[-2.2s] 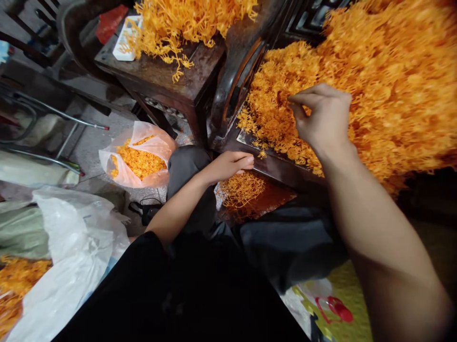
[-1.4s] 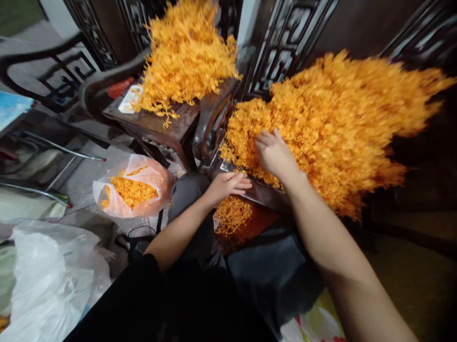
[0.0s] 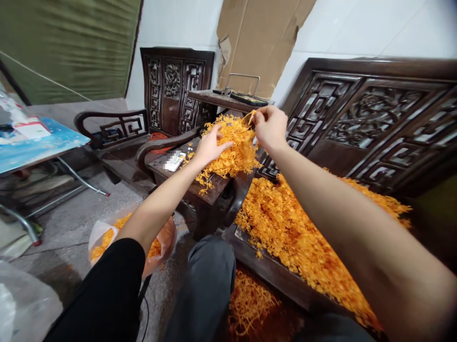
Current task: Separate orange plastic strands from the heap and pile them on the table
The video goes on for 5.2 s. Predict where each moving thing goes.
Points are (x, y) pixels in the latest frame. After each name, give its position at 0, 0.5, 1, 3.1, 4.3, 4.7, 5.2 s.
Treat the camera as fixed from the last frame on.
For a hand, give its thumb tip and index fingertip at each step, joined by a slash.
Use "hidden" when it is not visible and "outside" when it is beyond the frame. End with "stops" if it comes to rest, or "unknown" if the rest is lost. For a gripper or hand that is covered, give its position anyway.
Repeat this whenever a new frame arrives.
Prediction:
orange plastic branched strand: (241, 128) (299, 29) (327, 213) (275, 237) (261, 253) (258, 268) (251, 256)
left hand: (230, 144)/(224, 128) (223, 151)/(214, 136) (344, 201)/(332, 188) (304, 251)/(299, 258) (309, 256)/(283, 246) (308, 258)/(279, 252) (296, 249)/(276, 246)
right hand: (256, 114)/(251, 117) (354, 6)/(339, 24) (339, 197)/(331, 196) (357, 192)/(342, 206) unknown

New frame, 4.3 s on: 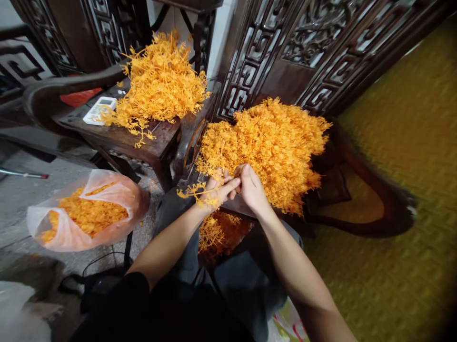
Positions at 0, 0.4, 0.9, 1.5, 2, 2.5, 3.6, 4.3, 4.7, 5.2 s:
orange plastic branched strand: (208, 190) (200, 203) (197, 195) (199, 196) (212, 191) (212, 185) (211, 185) (212, 189) (214, 189) (209, 191)
left hand: (245, 180)/(228, 179) (240, 182)/(221, 185) (233, 177)/(220, 180) (241, 186)/(226, 185) (246, 193)/(232, 201) (241, 187)/(230, 197) (243, 198)/(228, 208) (246, 198)/(229, 213) (247, 199)/(227, 215) (246, 210)/(226, 216)

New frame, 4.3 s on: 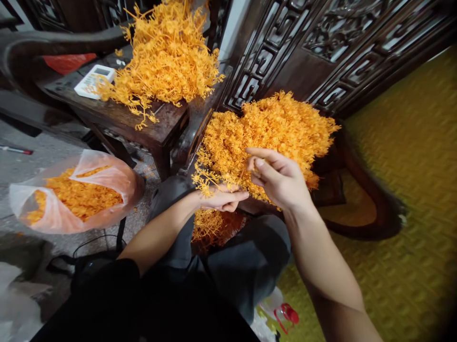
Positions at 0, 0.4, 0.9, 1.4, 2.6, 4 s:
orange plastic branched strand: (216, 182) (217, 182) (212, 184) (209, 191) (215, 193) (208, 185)
left hand: (251, 195)/(231, 208) (252, 195)/(228, 209) (248, 206)/(227, 210) (257, 213)/(239, 212) (256, 221)/(237, 215) (248, 213)/(232, 215)
right hand: (254, 162)/(245, 155) (277, 140)/(271, 153) (232, 195)/(224, 189) (269, 170)/(262, 169) (248, 135)/(248, 142) (223, 148)/(215, 165)

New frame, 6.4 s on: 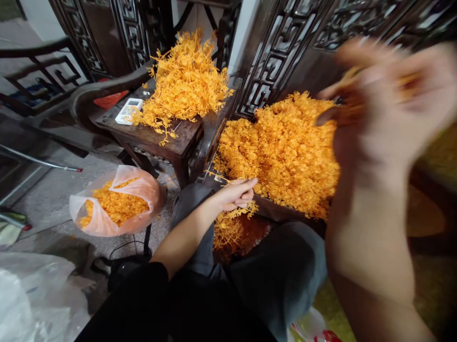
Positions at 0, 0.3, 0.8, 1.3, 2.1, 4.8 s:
orange plastic branched strand: (230, 201) (225, 188) (219, 179) (289, 254) (234, 201) (224, 182)
left hand: (261, 180)/(247, 195) (245, 163)/(240, 181) (224, 153)/(234, 171) (282, 247)/(294, 247) (254, 174)/(259, 182) (237, 159)/(231, 172)
right hand: (322, 92)/(331, 104) (245, 150)/(249, 137) (265, 170)/(259, 166) unknown

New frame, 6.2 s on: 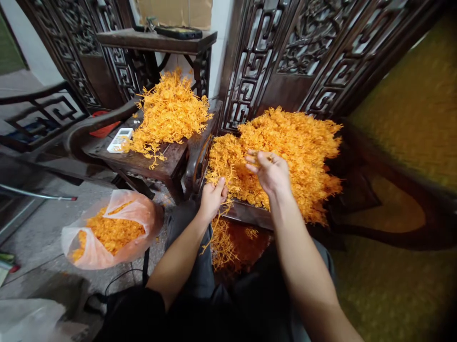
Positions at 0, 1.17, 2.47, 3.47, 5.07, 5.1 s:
left hand: (226, 176)/(224, 193) (230, 179)/(229, 182) (232, 191)/(235, 194) (240, 189)/(238, 174) unknown

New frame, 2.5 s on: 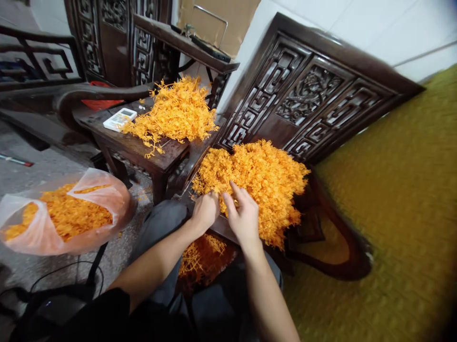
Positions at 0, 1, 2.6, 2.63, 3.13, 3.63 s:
left hand: (217, 199)/(219, 202) (228, 198)/(227, 185) unknown
right hand: (226, 193)/(229, 180) (256, 198)/(255, 202) (241, 185)/(237, 190) (239, 185)/(236, 190) (246, 185)/(246, 193) (240, 193)/(238, 200)

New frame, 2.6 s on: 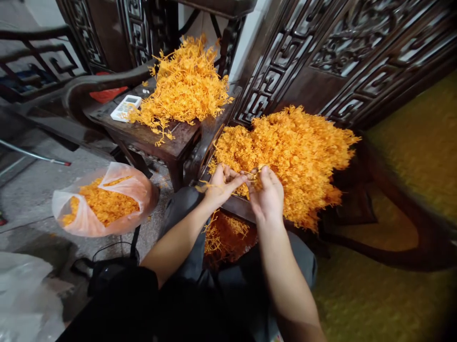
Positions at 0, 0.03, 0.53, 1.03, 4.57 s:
right hand: (264, 166)/(259, 172) (262, 167)/(257, 173) (271, 166)/(270, 175) (263, 176)/(261, 183) (258, 206)/(251, 201)

